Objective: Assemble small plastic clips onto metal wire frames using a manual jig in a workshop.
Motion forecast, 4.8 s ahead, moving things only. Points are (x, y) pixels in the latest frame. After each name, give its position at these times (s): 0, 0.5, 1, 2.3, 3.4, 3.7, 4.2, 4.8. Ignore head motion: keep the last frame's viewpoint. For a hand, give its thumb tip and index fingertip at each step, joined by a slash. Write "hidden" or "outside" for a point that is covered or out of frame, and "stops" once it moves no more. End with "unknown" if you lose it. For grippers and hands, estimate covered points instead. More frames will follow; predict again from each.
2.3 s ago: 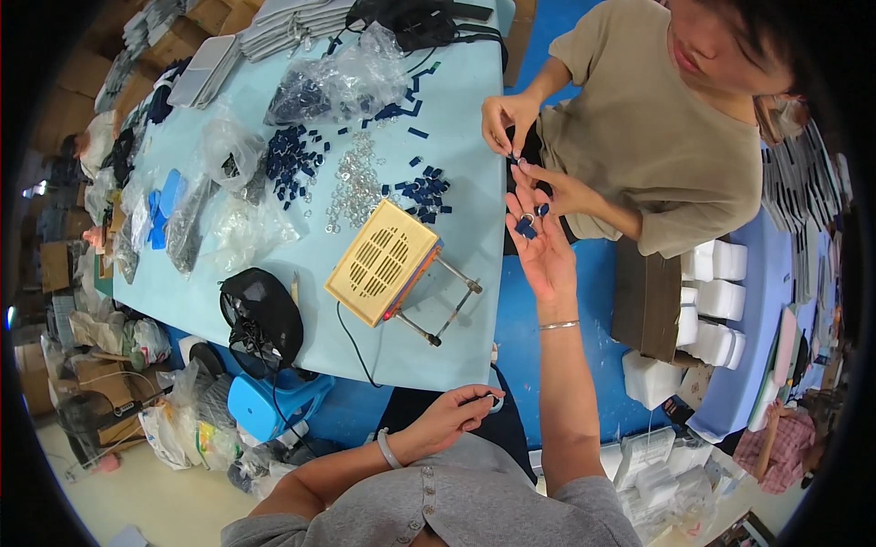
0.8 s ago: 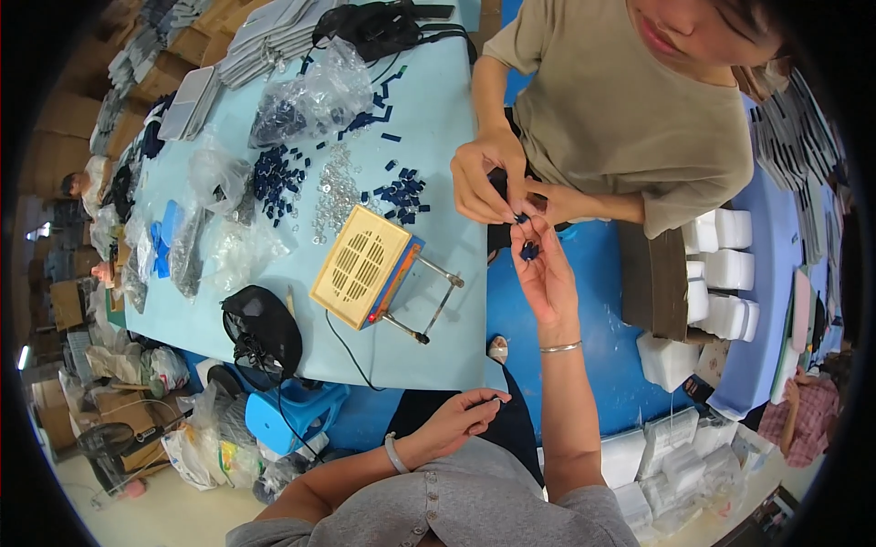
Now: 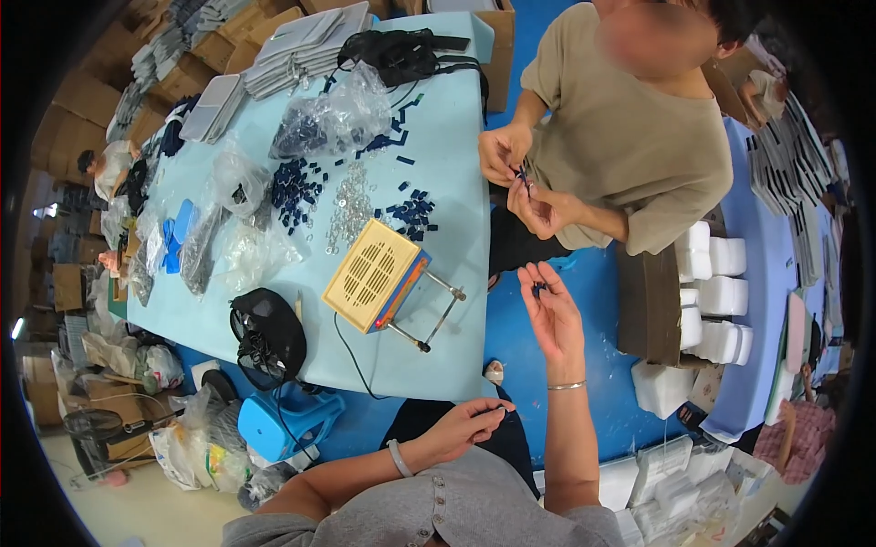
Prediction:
navy blue clip with metal ring: hidden hidden hidden hidden (496, 290) (505, 327) (514, 362) (529, 376)
small bunch of navy blue clips: (497, 408) (499, 407) (498, 406) (493, 409) (472, 417) (477, 400) (486, 367) (497, 376)
navy blue clip with metal ring: (538, 289) (538, 306) (535, 313) (529, 321) hidden hidden hidden hidden
left hand: (501, 411)/(513, 407) (507, 409)/(519, 407) (508, 408)/(520, 406) (503, 410)/(517, 409) (488, 396)/(500, 400) (473, 351)/(488, 335) (513, 372)/(518, 351) (524, 380)/(525, 371)
right hand: (543, 294)/(540, 266) (545, 305)/(542, 283) (542, 311)/(539, 288) (535, 322)/(533, 299) (508, 297)/(504, 287) (518, 332)/(516, 321) (532, 367)/(536, 361) (547, 379)/(547, 374)

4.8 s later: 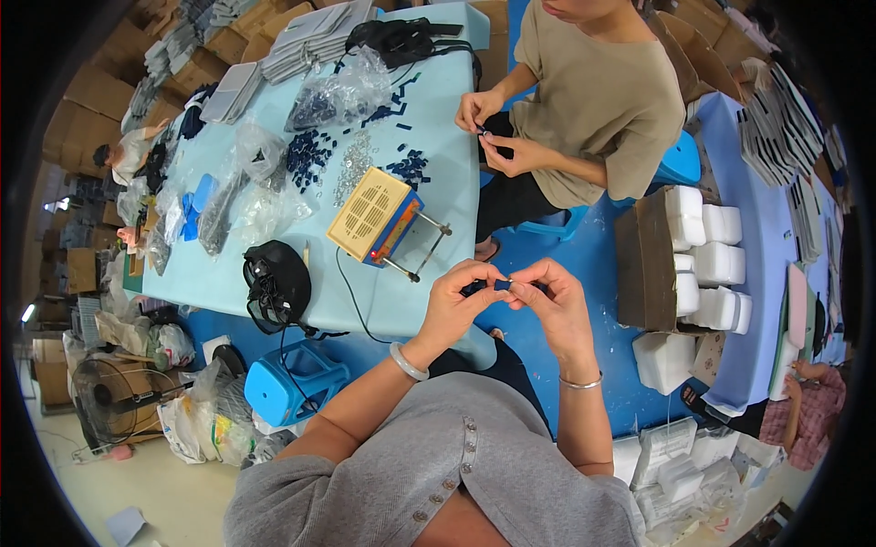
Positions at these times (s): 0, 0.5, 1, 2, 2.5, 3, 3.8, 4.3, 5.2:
navy blue clip with metal ring: (502, 284) (511, 289) (517, 289) (472, 307) (461, 312) (451, 314) (400, 320) (400, 303) (448, 255)
small bunch of navy blue clips: (474, 287) (483, 290) (486, 294) (458, 319) (440, 321) (427, 319) (375, 327) (374, 319) (375, 328)
left hand: (499, 292)/(499, 282) (509, 295)/(507, 286) (517, 301)/(518, 285) (467, 315)/(466, 309) (454, 318)/(451, 313) (444, 316)/(443, 312) (391, 318)/(399, 321) (390, 311)/(398, 305) (393, 321)/(403, 321)
right hand: (517, 283)/(517, 280) (526, 287)/(527, 284) (530, 291)/(530, 288) (478, 314)/(483, 315) (465, 314)/(471, 319) (458, 318)/(463, 326) (427, 322)/(417, 317) (403, 310)/(406, 307) (452, 255)/(456, 252)

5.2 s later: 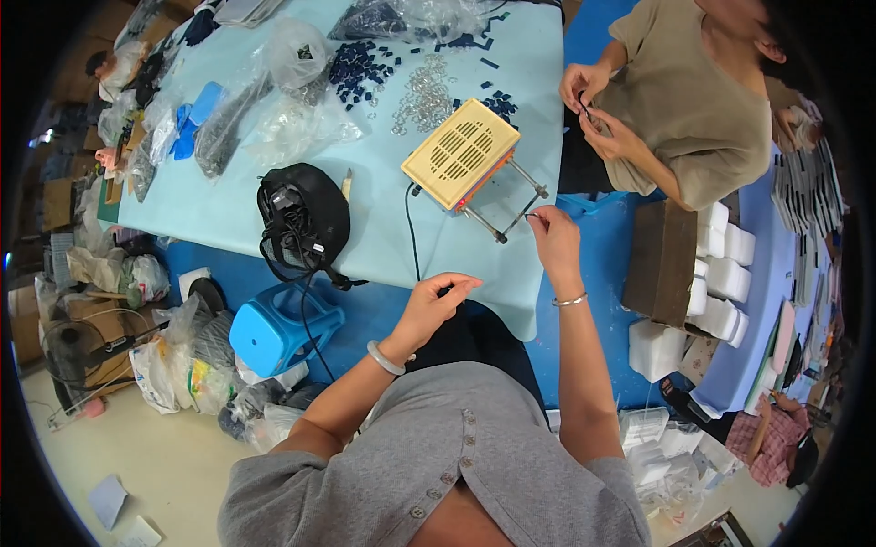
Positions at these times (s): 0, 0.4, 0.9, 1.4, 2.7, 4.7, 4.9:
navy blue clip with metal ring: (528, 216) (523, 215) (526, 214) (525, 215) (499, 248) (506, 264) (512, 260)
small bunch of navy blue clips: (445, 290) (439, 290) (436, 289) hidden (469, 263) (471, 269) (473, 269)
right hand: (533, 218)/(537, 215) (526, 215)/(532, 213) (529, 218)/(533, 214) (529, 217)/(533, 213) (504, 256)/(512, 255) (513, 270)/(510, 268) (517, 266)/(517, 263)

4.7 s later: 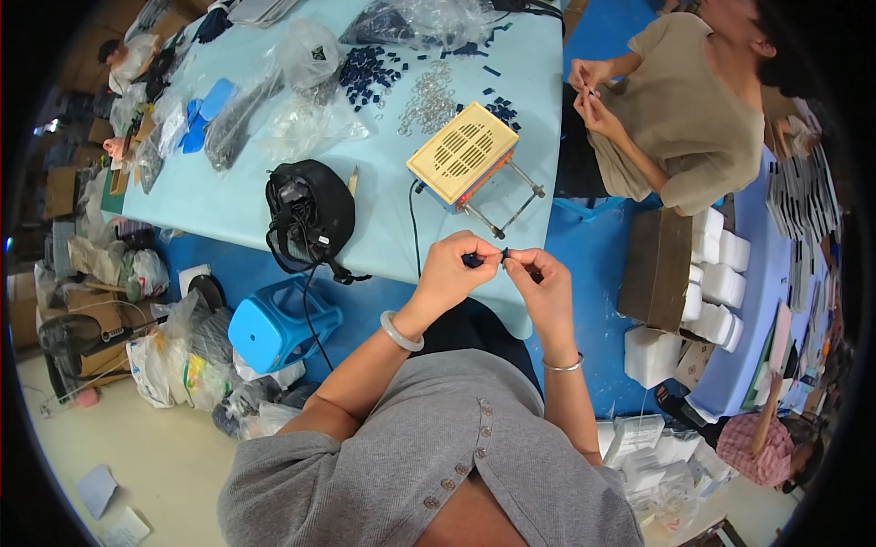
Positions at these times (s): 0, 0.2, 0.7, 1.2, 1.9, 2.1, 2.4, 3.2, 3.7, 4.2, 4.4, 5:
navy blue clip with metal ring: (504, 256) (510, 252) (513, 263) (506, 269) (510, 279) (511, 281) (507, 273) (506, 269) (501, 268) (501, 273) (500, 275) (509, 266)
small bunch of navy blue clips: (471, 260) (473, 260) (473, 258) (468, 258) (470, 265) (473, 267) (475, 267) (484, 276) (482, 281) (479, 277) (477, 275) (476, 270)
left hand: (496, 260)/(496, 255) (501, 259)/(502, 252) (503, 258)/(508, 253) (498, 265)/(500, 261) (503, 273)/(502, 273) (504, 275)/(503, 275) (501, 273)/(497, 271) (496, 277)/(496, 269) (494, 274)/(495, 266) (495, 276)/(492, 270) (494, 275)/(491, 270) (500, 267)/(503, 261)
right hand: (510, 262)/(508, 260) (514, 258)/(515, 256) (519, 264)/(514, 264) (513, 266)/(517, 264) (517, 274)/(518, 272) (518, 276)/(521, 274) (514, 272)/(514, 270) (510, 273)/(513, 272) (504, 274)/(507, 275) (505, 273)/(508, 278) (504, 273)/(504, 279) (515, 270)/(513, 268)

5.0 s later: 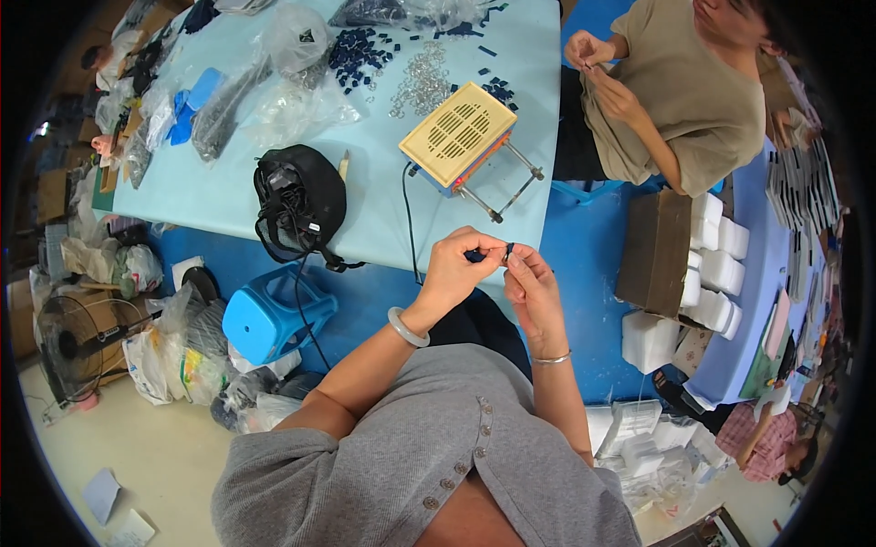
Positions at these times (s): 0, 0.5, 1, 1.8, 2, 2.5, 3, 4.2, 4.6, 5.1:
navy blue clip with metal ring: (508, 252) (539, 226) (529, 197) (526, 196) (526, 196) (526, 195) (520, 199) (501, 240) (502, 242) (508, 244)
small bunch of navy blue clips: (474, 256) (469, 257) (452, 264) (455, 263) (455, 263) (455, 264) (459, 254) (476, 254) stops
left hand: (499, 252)/(502, 246) (496, 253)/(498, 242) (480, 259)/(483, 250) (479, 257)/(482, 250) (478, 257)/(481, 249) (477, 259)/(480, 251) (483, 249)/(486, 239) (495, 246)/(495, 239) (496, 244)/(492, 238) (500, 248)/(497, 244)
right hand: (514, 256)/(512, 253) (540, 230)/(543, 227) (533, 196)/(538, 193) (531, 194)/(535, 193) (532, 196)/(535, 194) (531, 195)/(534, 192) (526, 204)/(531, 204) (507, 245)/(511, 241) stops

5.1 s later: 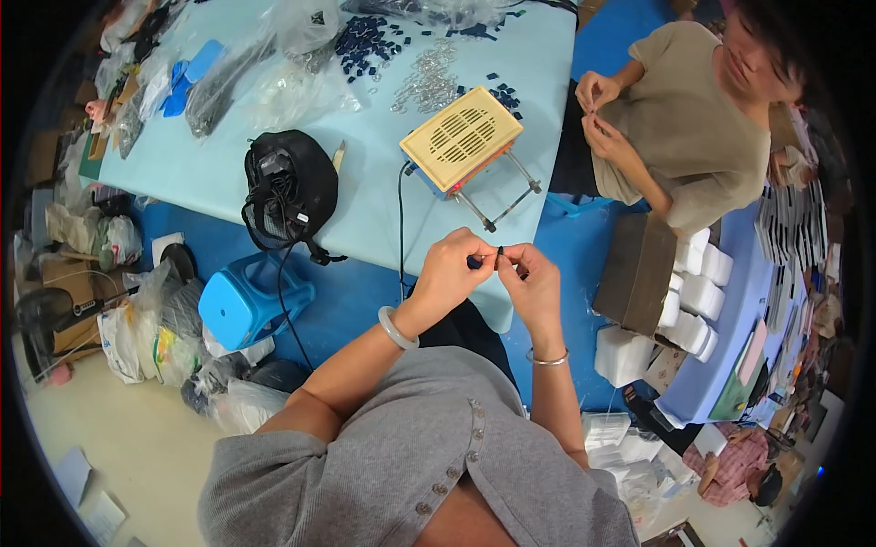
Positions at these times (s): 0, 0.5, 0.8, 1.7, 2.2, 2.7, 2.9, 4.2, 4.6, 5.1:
navy blue clip with metal ring: (500, 254) (504, 266) (510, 271) (518, 271) (516, 272) (514, 260) (512, 259) (529, 286) (536, 303) (528, 287)
small bunch of navy blue clips: (474, 263) (474, 262) (476, 264) (477, 275) (485, 284) (472, 266) (470, 263) (489, 272) (503, 290) (497, 275)
left hand: (492, 257)/(489, 253) (497, 266)/(494, 264) (503, 269)/(500, 267) (509, 272)/(516, 259) (507, 276)/(515, 264) (500, 261)/(509, 249) (500, 260)/(508, 248) (519, 286)/(524, 280) (532, 306)/(526, 304) (525, 283)/(521, 286)
right hand: (501, 258)/(501, 257) (510, 267)/(510, 271) (520, 272)/(514, 277) (518, 276)/(518, 274) (522, 277)/(528, 275) (522, 271)/(530, 272) (520, 268)/(532, 268) (531, 290)/(539, 289) (532, 311)/(539, 307) (526, 296)/(532, 289)

